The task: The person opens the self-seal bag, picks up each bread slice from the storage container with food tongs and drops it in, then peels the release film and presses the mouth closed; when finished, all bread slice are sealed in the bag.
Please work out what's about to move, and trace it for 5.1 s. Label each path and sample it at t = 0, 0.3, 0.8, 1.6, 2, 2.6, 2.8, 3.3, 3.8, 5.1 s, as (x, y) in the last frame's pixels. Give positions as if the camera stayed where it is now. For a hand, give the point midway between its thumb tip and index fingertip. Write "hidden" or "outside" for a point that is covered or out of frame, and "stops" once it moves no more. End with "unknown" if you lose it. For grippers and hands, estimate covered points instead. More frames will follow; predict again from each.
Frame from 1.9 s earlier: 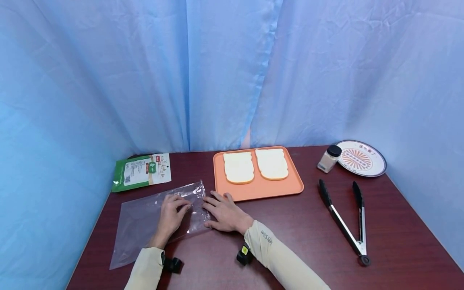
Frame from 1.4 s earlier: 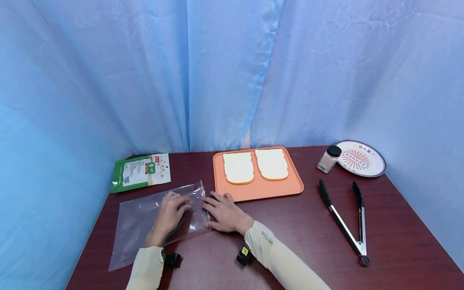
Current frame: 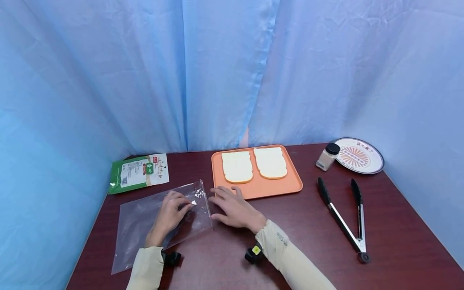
right hand: (214, 206) (237, 200) (278, 194) (345, 198) (348, 206) (349, 206) (349, 206) (349, 206) (349, 205) (336, 204)

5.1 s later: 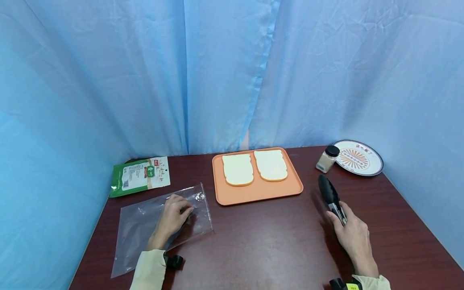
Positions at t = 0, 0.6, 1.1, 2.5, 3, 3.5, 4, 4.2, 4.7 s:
black-tipped metal food tongs: (341, 217) (335, 215) (327, 215) (298, 207) (292, 201) (288, 198) (288, 196) (289, 197) (292, 198)
right hand: (336, 206) (332, 204) (324, 205) (297, 198) (291, 193) (287, 190) (286, 191) (287, 192) (291, 192)

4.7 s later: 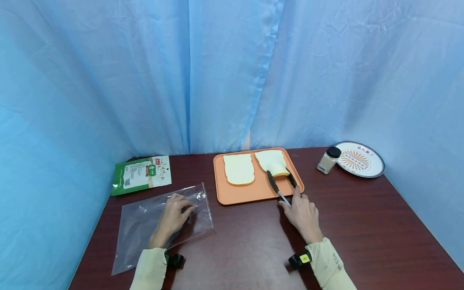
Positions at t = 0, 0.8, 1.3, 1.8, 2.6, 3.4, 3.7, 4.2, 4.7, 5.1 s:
black-tipped metal food tongs: (293, 198) (301, 203) (299, 208) (287, 214) (276, 220) (269, 221) (268, 221) (263, 221) (258, 220) (254, 219)
white bread slice: (273, 164) (273, 168) (261, 175) (244, 188) (228, 205) (223, 213) (221, 214) (216, 217) (212, 217) (208, 217)
right hand: (292, 192) (301, 199) (299, 206) (288, 212) (277, 220) (272, 222) (270, 221) (265, 222) (261, 220) (257, 219)

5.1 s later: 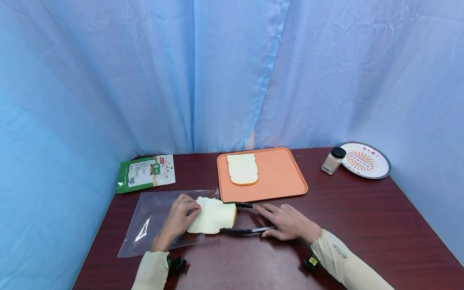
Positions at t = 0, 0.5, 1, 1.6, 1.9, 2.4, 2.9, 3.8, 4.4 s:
black-tipped metal food tongs: (257, 219) (254, 219) (250, 219) (247, 220) (247, 220) (246, 220) (246, 220) (245, 221) (241, 221)
white bread slice: (212, 216) (207, 217) (205, 218) (203, 217) (203, 217) (203, 217) (203, 217) (201, 219) (200, 222)
right hand: (260, 219) (256, 219) (253, 219) (251, 219) (250, 220) (250, 220) (250, 220) (248, 221) (245, 221)

